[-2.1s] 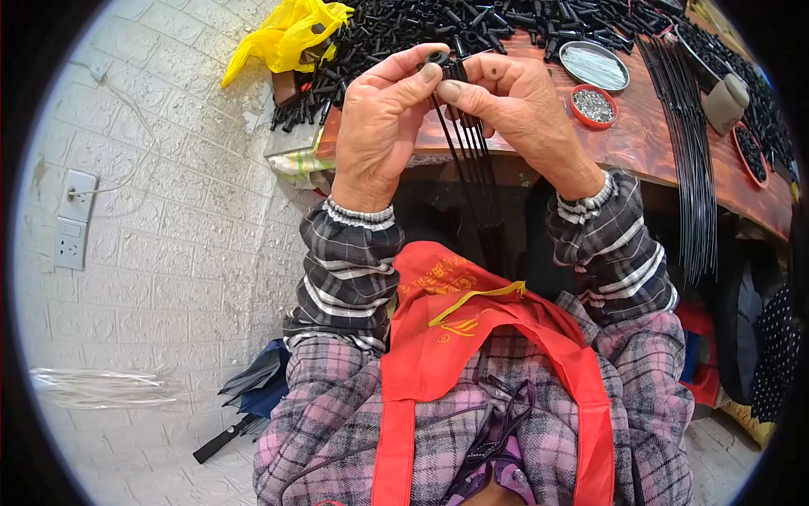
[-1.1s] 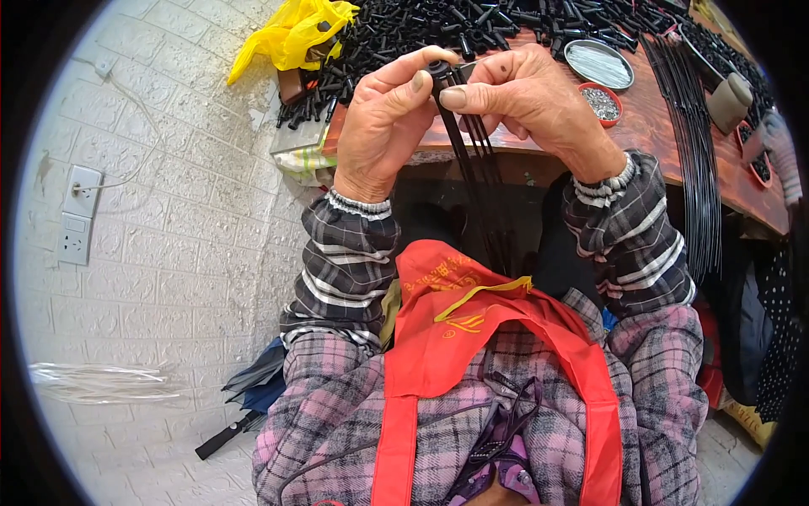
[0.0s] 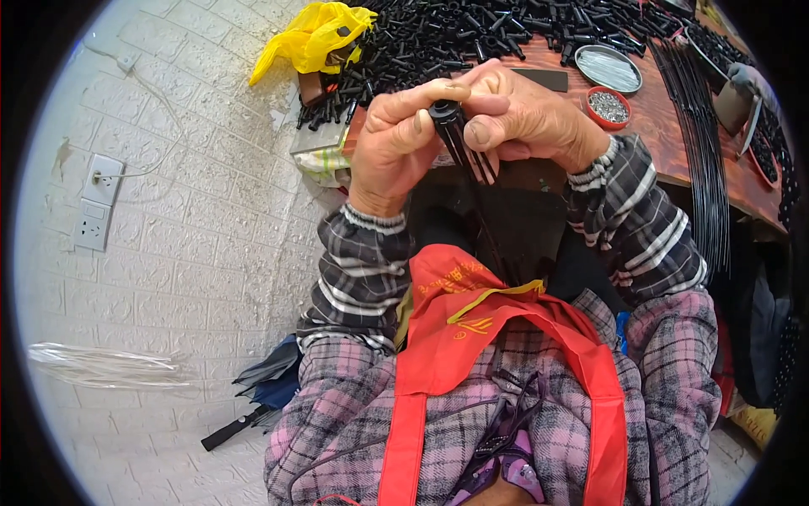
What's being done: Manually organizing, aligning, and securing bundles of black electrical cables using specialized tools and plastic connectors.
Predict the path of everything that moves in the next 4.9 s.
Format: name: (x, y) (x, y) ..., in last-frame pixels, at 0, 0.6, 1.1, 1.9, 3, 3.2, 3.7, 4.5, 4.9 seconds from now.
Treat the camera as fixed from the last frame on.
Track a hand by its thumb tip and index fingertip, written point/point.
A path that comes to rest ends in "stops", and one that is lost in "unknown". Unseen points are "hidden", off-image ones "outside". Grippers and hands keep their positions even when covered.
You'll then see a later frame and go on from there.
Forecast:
black rod bundle with round plastic hub: (474, 171) (535, 159) (560, 130) (562, 127) (552, 129) (555, 150) (539, 143) (538, 145) (548, 173)
left hand: (430, 147)/(486, 109) (506, 100)/(522, 73) (528, 85)/(517, 63) (557, 88)/(550, 83) (562, 90)/(557, 76) (544, 105)/(582, 124) (527, 123)/(557, 151) (526, 123)/(551, 154) (549, 168)/(564, 186)
right hand: (479, 151)/(462, 145) (529, 114)/(539, 135) (571, 88)/(563, 96) (585, 82)/(571, 108) (551, 162)/(549, 175) (560, 191)/(551, 199) (567, 143)/(567, 125) (569, 141)/(570, 135) (579, 175)/(577, 182)

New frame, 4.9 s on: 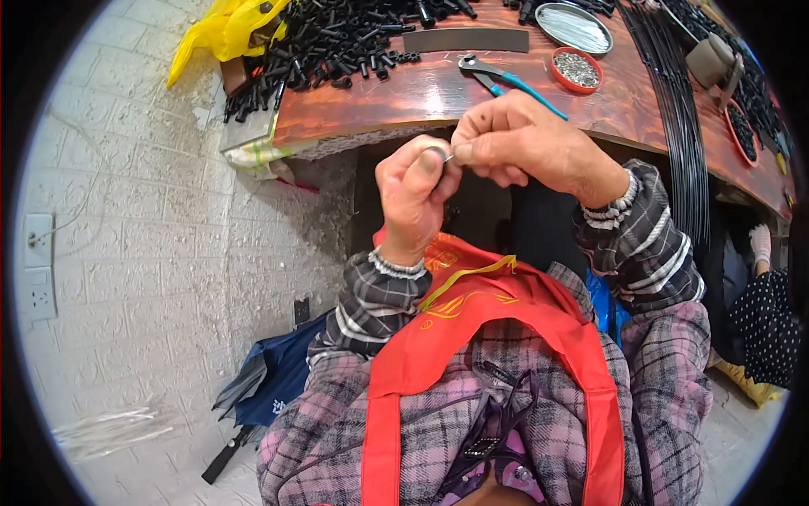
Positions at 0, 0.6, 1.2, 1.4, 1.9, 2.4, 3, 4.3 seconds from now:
black rod bundle with round plastic hub: (437, 159) (360, 179) (384, 169) (389, 170) (415, 188) (438, 199) (441, 185) (421, 167)
teal-handled cutting pliers: (502, 82) (481, 108) (444, 147) (451, 147) (485, 191) (505, 206) (510, 185) (491, 164)
left hand: (434, 156)/(462, 172) (343, 178)/(388, 175) (362, 162)/(410, 129) (366, 163)/(418, 133) (458, 211)/(454, 164) (486, 230)/(482, 171) (492, 214)/(485, 159) (379, 140)/(467, 143)
right hand: (479, 157)/(481, 164) (510, 153)/(505, 138) (489, 155)/(466, 121) (489, 145)/(482, 120) (552, 258)/(532, 238) (557, 264)/(540, 249) (558, 243)/(540, 212) (545, 205)/(522, 185)

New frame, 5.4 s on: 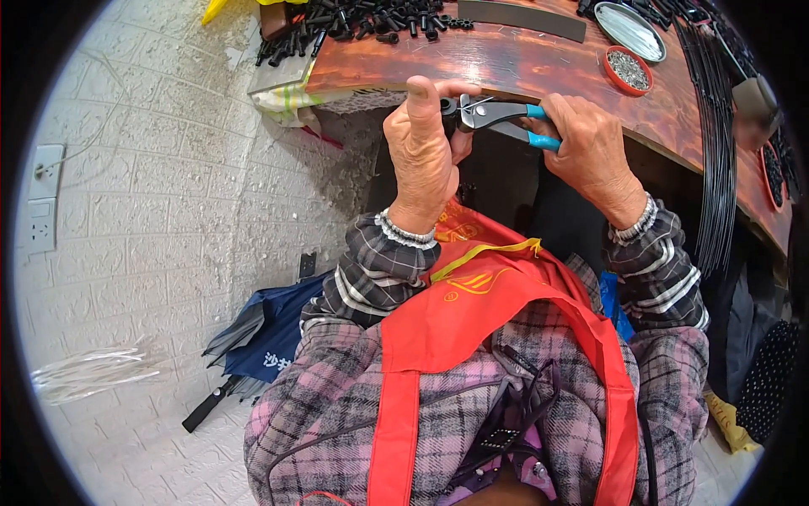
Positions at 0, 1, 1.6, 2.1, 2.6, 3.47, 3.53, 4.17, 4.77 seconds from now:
black rod bundle with round plastic hub: (449, 116) (483, 128) (486, 120) (505, 138) (523, 145) (537, 155) (539, 155) (525, 147) (517, 147)
teal-handled cutting pliers: (516, 121) (621, 44) (656, 41) (683, 72) (668, 101) (681, 143) (689, 147) (637, 121) (626, 120)
tiny metal crimp sleeve: hidden hidden hidden (630, 58) (626, 94) (604, 179) (606, 185) (543, 114) (532, 117)
left hand: (420, 91)/(490, 104) (467, 120)/(496, 123) (474, 115)/(501, 121) (505, 128)/(527, 131) (530, 132)/(547, 124) (543, 147)/(558, 125) (545, 148)/(561, 125) (530, 135)/(540, 98) (526, 130)/(531, 94)
right hand: (547, 127)/(560, 122) (643, 80)/(647, 75) (641, 73)/(642, 65) (648, 95)/(641, 76) (622, 143)/(616, 120) (617, 192)/(617, 156) (616, 196)/(619, 161) (567, 136)/(569, 119) (553, 135)/(555, 127)

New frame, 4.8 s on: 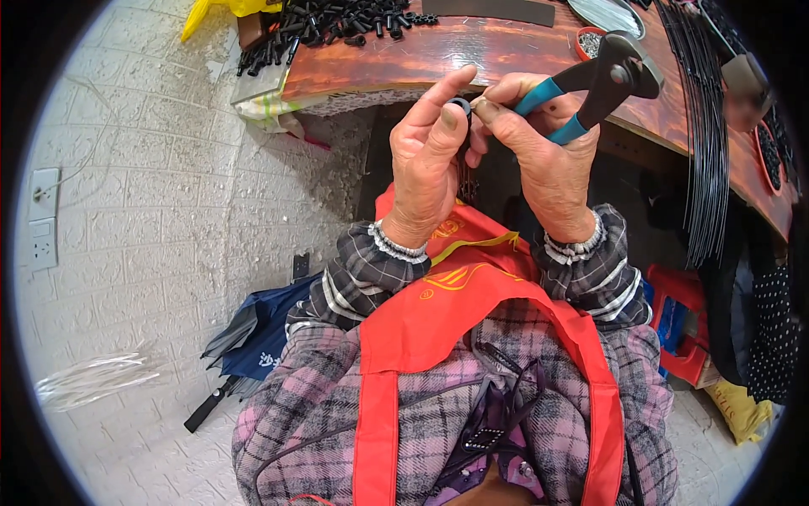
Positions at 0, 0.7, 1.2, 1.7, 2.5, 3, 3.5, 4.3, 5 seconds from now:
black rod bundle with round plastic hub: (463, 137) (466, 137) (460, 134) (414, 141) (411, 139) (387, 142) (384, 130) stops
teal-handled cutting pliers: (579, 94) (574, 94) (531, 66) (481, 124) (471, 130) (463, 139) (447, 131) (451, 122) (454, 117)
left hand: (463, 118)/(479, 81) (472, 118)/(495, 88) (443, 114)/(492, 83) (388, 98)/(462, 105) (393, 105)/(462, 116) (346, 106)/(441, 117) (347, 101)/(440, 124) (356, 93)/(446, 122) (342, 93)/(440, 102)
right hand: (498, 120)/(500, 111) (500, 130)/(506, 116) (494, 129)/(498, 128) (530, 143)/(532, 122) (514, 136)/(525, 119) (502, 155)/(514, 141) (494, 139)/(516, 132) (504, 133)/(516, 117) (498, 131)/(518, 120)

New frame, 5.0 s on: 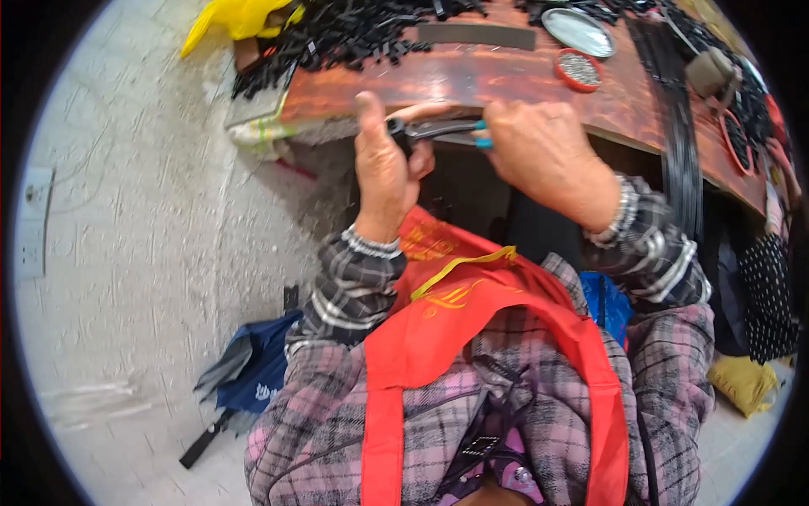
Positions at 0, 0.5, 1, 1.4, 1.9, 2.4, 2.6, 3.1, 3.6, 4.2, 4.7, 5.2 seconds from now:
black rod bundle with round plastic hub: (403, 139) (262, 152) hidden hidden hidden hidden hidden hidden hidden hidden hidden hidden
teal-handled cutting pliers: (465, 132) (528, 70) (543, 80) (543, 80) (543, 80) (543, 80) (543, 80) (543, 80) (543, 80) (543, 80) (535, 81) (536, 86)
bunch of thin black rods: hidden hidden hidden hidden hidden (675, 109) (690, 114) (674, 112) (720, 86) (714, 62) (721, 45) outside
left hand: (365, 106)/(449, 120) (100, 235)/(132, 149) (328, 211)/(335, 212) (394, 258)/(395, 264) (382, 241)/(388, 244) (379, 200)/(380, 198) (393, 193)/(394, 190) (398, 189)/(399, 186) (419, 163)/(420, 159) (461, 157)/(462, 152) (563, 111)/(554, 88) (521, 95)/(522, 86)
right hand: (501, 146)/(517, 135) (536, 98)/(546, 94) (657, 109)/(678, 103) (680, 119)/(678, 117) (641, 93)/(644, 94) (657, 67)/(666, 78) (696, 72)/(701, 87) (662, 113)/(679, 118) (710, 45)/(706, 55) unknown

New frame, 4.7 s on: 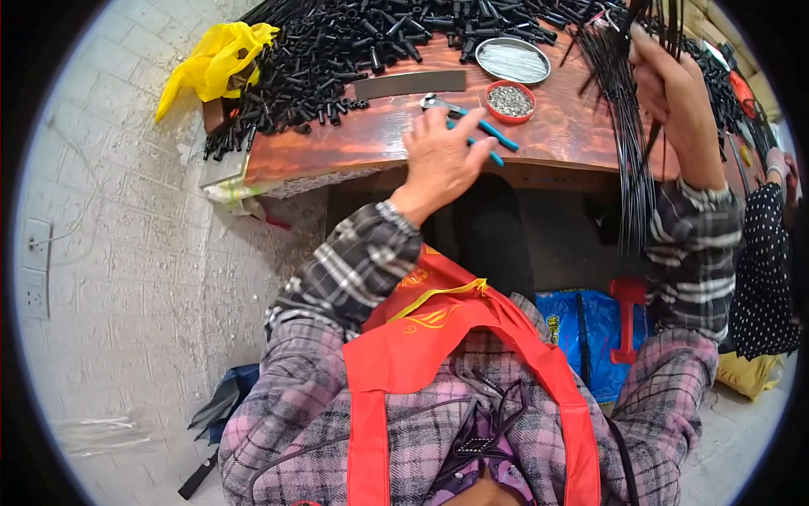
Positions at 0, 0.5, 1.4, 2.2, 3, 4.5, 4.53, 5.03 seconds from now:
teal-handled cutting pliers: (465, 126) (465, 132) (406, 158) stops
bunch of thin black rods: (651, 38) (449, 12) (263, 144) (270, 131) (246, 145) (292, 183) (292, 182) (286, 168)
left hand: (493, 152)/(483, 130) (450, 144)/(452, 134) (335, 209)/(357, 215) (275, 148)/(309, 113) (276, 160)/(294, 138) (258, 167)/(295, 137) (258, 166)/(295, 135) (279, 159)/(298, 140)
right hand: (654, 46)/(645, 66) (539, 81)/(519, 100) (346, 195)/(347, 196) (350, 186)/(351, 200) (358, 140)/(379, 170) (311, 209)/(317, 203) (311, 209)/(318, 202) (319, 172)/(328, 177)

